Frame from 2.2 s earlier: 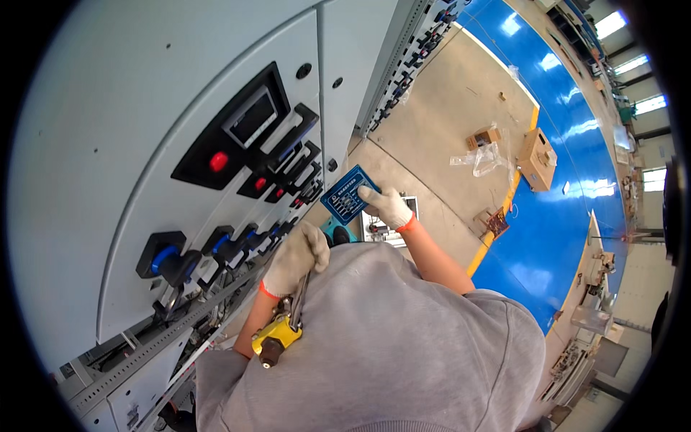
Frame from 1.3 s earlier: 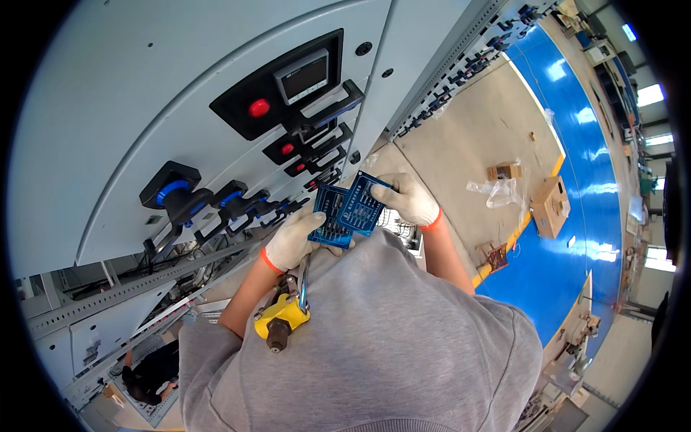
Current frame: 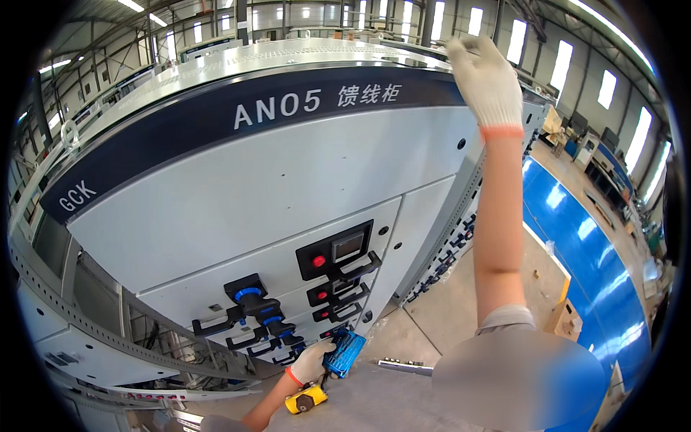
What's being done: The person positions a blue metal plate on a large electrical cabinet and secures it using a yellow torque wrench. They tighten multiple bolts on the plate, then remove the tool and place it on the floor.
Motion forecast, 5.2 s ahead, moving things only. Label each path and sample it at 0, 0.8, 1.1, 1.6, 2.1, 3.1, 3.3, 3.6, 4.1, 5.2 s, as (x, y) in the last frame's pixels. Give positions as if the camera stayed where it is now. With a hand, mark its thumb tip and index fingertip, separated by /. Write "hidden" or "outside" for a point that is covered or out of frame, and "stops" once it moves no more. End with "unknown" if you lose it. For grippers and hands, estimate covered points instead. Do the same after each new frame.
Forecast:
yellow hand rivet tool: (307, 399) (311, 401) (310, 401) (305, 404) (320, 415) (327, 428) (326, 426) (324, 422) (312, 407) (349, 380)
stack of blue metal nameplates: (344, 353) (433, 249) (290, 15) hidden hidden hidden hidden hidden hidden hidden
left hand: (327, 349)/(341, 346) (334, 351)/(349, 355) (340, 360)/(343, 367) (339, 360)/(336, 377) (349, 350)/(350, 343) (326, 344)/(337, 341) (330, 343)/(343, 342) (342, 349)/(347, 360) (341, 347)/(332, 358) (407, 353)/(392, 359)
right hand: (445, 48)/(459, 61) (430, 229)/(434, 226) outside/(355, 1) (270, 22)/(318, 22) (329, 325)/(323, 331) (335, 348)/(316, 338) (343, 339)/(328, 326) (347, 341)/(334, 329) (408, 383)/(406, 385) (419, 421)/(423, 417)

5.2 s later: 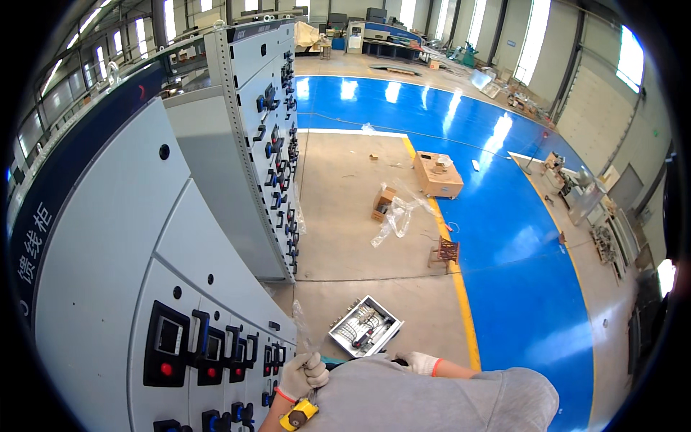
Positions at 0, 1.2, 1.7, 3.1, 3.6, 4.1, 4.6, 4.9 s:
yellow hand rivet tool: (299, 414) (297, 428) outside outside outside outside stops
blue metal nameplate: hidden hidden (54, 163) (293, 387) (299, 390) (294, 395) (295, 392) (299, 388)
left hand: (310, 354)/(306, 368) (285, 385)/(289, 399) (280, 402)/(280, 411) (292, 400)/(295, 382) (297, 404)/(299, 397) (301, 394)/(304, 390) (286, 396)/(291, 385) (279, 391)/(286, 381)
right hand: (393, 371)/(393, 362) (210, 239)/(198, 217) (51, 183)/(49, 155) (287, 384)/(278, 384) (270, 352)/(271, 356) (275, 394)/(270, 396) (281, 388)/(274, 390) (284, 385)/(277, 385)

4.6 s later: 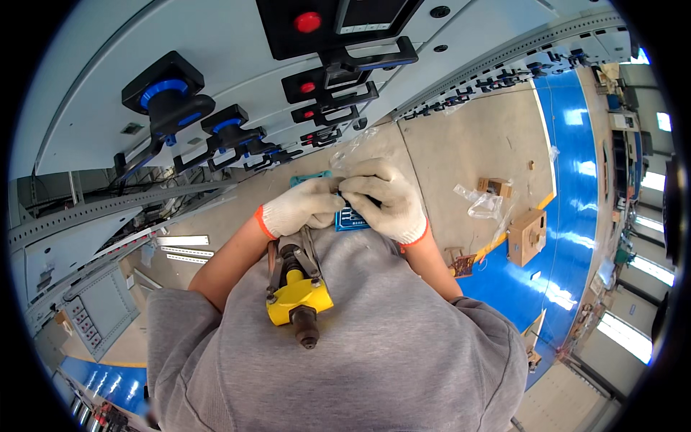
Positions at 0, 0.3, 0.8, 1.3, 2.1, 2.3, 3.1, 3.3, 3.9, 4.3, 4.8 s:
blue metal nameplate: (353, 214) (360, 215) (365, 205) (353, 173) (318, 145) (319, 140) (343, 177) (338, 182) (334, 194) (332, 196) (322, 191)
silver blind rivet: hidden hidden (337, 188) (322, 162) hidden hidden (318, 172) (313, 177) (302, 178) (295, 179) (287, 180)
left hand: (339, 203)/(353, 199) (338, 189)/(353, 189) (331, 183)/(347, 191) (321, 166)/(313, 177) (321, 179)/(310, 180) (323, 184)/(313, 181) (316, 168)/(308, 181) (311, 166)/(318, 176) (307, 177)/(301, 186) (303, 172)/(311, 185) (281, 167)/(292, 178)
right hand: (351, 195)/(347, 188) (358, 197)/(356, 190) (390, 170)/(376, 160) (344, 211)/(346, 206) (325, 199)/(322, 195) (320, 210)/(316, 205) (366, 148)/(362, 147) (364, 154)/(358, 148) (381, 200)/(373, 190) (366, 210)/(367, 199) (365, 207)/(359, 200)

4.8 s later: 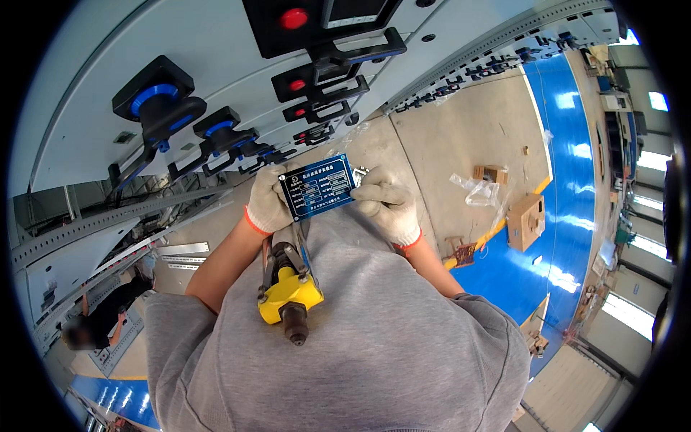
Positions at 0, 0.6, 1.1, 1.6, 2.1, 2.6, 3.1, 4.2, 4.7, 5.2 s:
yellow hand rivet tool: (290, 296) (288, 293) (290, 294) (300, 295) (305, 298) (305, 299) (298, 285) (290, 250) stops
blue metal nameplate: (318, 187) (313, 180) (322, 185) (329, 191) (335, 207) (338, 220) (358, 193) hidden hidden hidden
silver blind rivet: (283, 178) (275, 175) (287, 179) (299, 189) (311, 199) (318, 209) hidden hidden hidden hidden
left hand: (275, 165)/(288, 176) (279, 159)/(276, 179) (290, 168)/(295, 178) (300, 178)/(328, 171) (307, 183)/(327, 185) (319, 190)/(335, 199) (322, 216)/(310, 234) (316, 195)/(298, 220) stops
right hand: (363, 200)/(356, 194) (343, 196)/(332, 177) (389, 162)/(372, 149) (324, 211)/(316, 173) (329, 205)/(336, 184) (326, 219)/(349, 205) (355, 194)/(386, 175) unknown

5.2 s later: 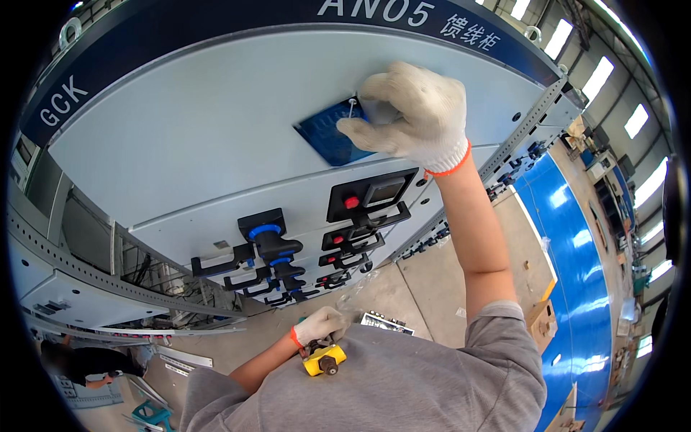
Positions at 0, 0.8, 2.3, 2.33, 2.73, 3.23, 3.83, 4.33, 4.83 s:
yellow hand rivet tool: (324, 359) (327, 351) (324, 343) (324, 344) (337, 361) (344, 369) (333, 367) (377, 245) (322, 310)
left hand: (347, 319)/(332, 337) (348, 315)/(339, 329) (349, 306)/(356, 308) (349, 306)/(356, 308) (336, 308)/(339, 293) (328, 290)/(332, 299) (332, 285)/(340, 290) (348, 304)/(343, 298) (323, 313)/(333, 301)
right hand: (346, 121)/(371, 105) (356, 102)/(365, 103) (541, 30)/(513, 22) (533, 28)/(500, 24) (332, 307)/(327, 304) (359, 340)/(333, 329) (344, 354)/(320, 340) (379, 283)/(367, 274) (369, 294)/(349, 311)

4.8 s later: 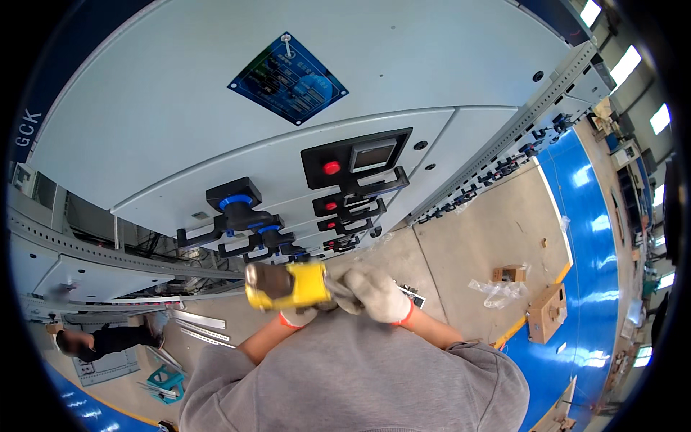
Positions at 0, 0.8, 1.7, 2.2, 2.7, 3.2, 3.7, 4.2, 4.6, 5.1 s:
yellow hand rivet tool: (302, 284) outside (330, 417) (315, 411) stops
blue metal nameplate: (288, 80) (288, 80) (288, 80) (288, 80) (295, 76) (317, 69) (332, 64) (340, 57) stops
silver blind rivet: hidden (338, 281) (349, 270) (308, 132) (313, 118) (345, 106) (368, 95) (386, 80) (386, 75) (390, 84)
left hand: (307, 287)/(319, 274) (336, 258)/(365, 265) (345, 267)/(352, 290) (334, 272)/(311, 295) (327, 269)/(305, 293) stops
right hand: (349, 274)/(328, 289) (344, 288)/(346, 272) (360, 265)/(360, 259) (324, 147)/(324, 138) (325, 136)/(326, 125) (357, 126)/(359, 115) (374, 112)/(380, 101) (388, 100)/(397, 87) (385, 88)/(390, 78) (380, 88)/(390, 78)

